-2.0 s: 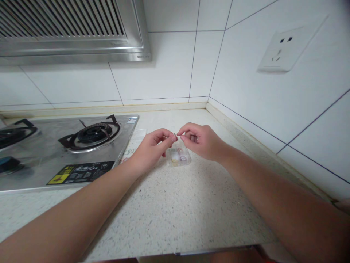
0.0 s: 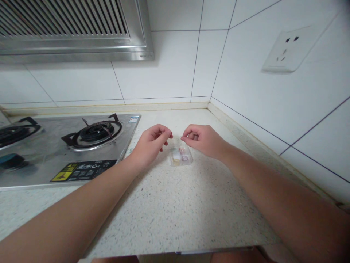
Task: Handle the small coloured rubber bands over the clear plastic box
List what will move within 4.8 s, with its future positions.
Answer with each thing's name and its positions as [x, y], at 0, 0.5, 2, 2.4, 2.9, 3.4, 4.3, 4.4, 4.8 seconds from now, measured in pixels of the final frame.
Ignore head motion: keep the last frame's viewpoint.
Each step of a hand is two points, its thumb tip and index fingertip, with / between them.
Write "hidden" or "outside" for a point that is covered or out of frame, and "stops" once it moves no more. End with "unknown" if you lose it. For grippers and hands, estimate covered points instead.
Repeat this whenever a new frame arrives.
pale whitish-green rubber band: [181, 140] [176, 147] hidden hidden hidden hidden hidden hidden hidden
left hand: [172, 132]/[171, 136] [172, 132]/[172, 138] [133, 157]/[132, 156] [129, 156]/[131, 159] [130, 154]/[133, 156] [128, 156]/[130, 159] [170, 155]/[173, 154] [173, 154]/[174, 153] [176, 143]/[175, 144]
right hand: [182, 140]/[185, 140] [178, 144]/[179, 145] [188, 139]/[186, 141] [188, 141]/[186, 143] [188, 142]/[186, 144] [188, 142]/[186, 145] [185, 143]/[183, 145] [184, 143]/[182, 145] [181, 142]/[179, 145]

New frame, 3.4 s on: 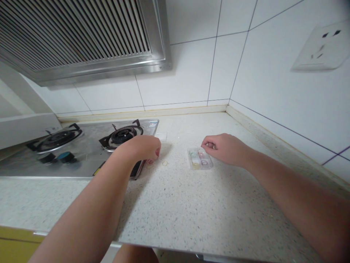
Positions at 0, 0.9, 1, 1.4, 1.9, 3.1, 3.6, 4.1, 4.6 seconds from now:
left hand: [150, 158]/[151, 161] [190, 159]/[192, 159] [192, 158]/[194, 157] [195, 148]/[194, 148] [196, 146]/[195, 148] [197, 146]/[196, 148] [196, 146]/[196, 148] [199, 149]/[196, 150] [201, 149]/[196, 150]

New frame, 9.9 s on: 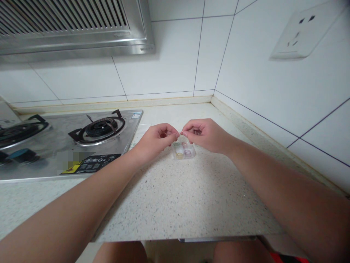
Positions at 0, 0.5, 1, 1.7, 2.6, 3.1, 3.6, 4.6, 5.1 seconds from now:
pale pink rubber band: [180, 134] [181, 133] [180, 133] [180, 133] [180, 134] [180, 135] [180, 134] [181, 133] [190, 127]
right hand: [183, 135]/[183, 137] [183, 134]/[182, 137] [182, 135]/[183, 137] [182, 135]/[183, 136] [181, 137]/[186, 136] [181, 137]/[185, 137] [182, 136]/[183, 137] [184, 134]/[183, 136] [189, 127]/[186, 129]

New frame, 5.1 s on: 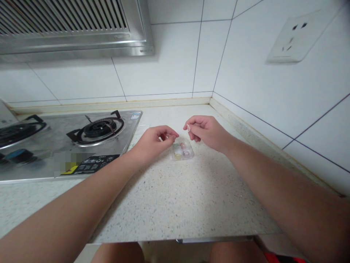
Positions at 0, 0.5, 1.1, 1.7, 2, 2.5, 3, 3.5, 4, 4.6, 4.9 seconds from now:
pale pink rubber band: [189, 129] [188, 133] [185, 141] hidden hidden hidden hidden hidden hidden hidden hidden
yellow rubber band: hidden hidden hidden hidden [146, 156] [146, 156] [154, 153] [176, 140] stops
left hand: [174, 138]/[178, 138] [168, 132]/[170, 132] [169, 132]/[171, 133] [168, 133]/[171, 135] [156, 129]/[158, 130] [147, 152]/[149, 154] [153, 152]/[153, 153] [175, 139]/[173, 141] [176, 141]/[175, 141] [176, 144]/[176, 143] [178, 142]/[175, 144]
right hand: [187, 128]/[185, 131] [189, 133]/[187, 135] [187, 142]/[186, 142] [187, 140]/[186, 141] [188, 139]/[187, 140] [188, 139]/[187, 141] [187, 139]/[186, 140] [183, 142]/[181, 139] [181, 143]/[178, 142] [182, 141]/[183, 141] [181, 143]/[183, 142]

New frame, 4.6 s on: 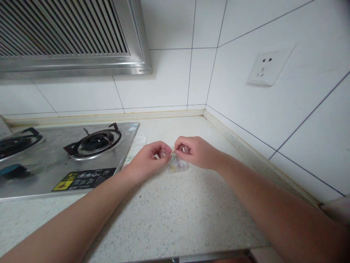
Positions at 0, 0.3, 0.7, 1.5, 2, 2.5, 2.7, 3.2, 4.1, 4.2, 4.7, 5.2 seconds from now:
right hand: [177, 153]/[178, 153] [175, 155]/[178, 154] [175, 154]/[177, 154] [176, 154]/[175, 155] [174, 155]/[176, 153] [175, 153]/[176, 153] [176, 152]/[177, 153] [179, 151]/[178, 151] [179, 151]/[179, 152] [179, 151]/[179, 151] [175, 158]/[170, 148] [175, 155]/[169, 148]

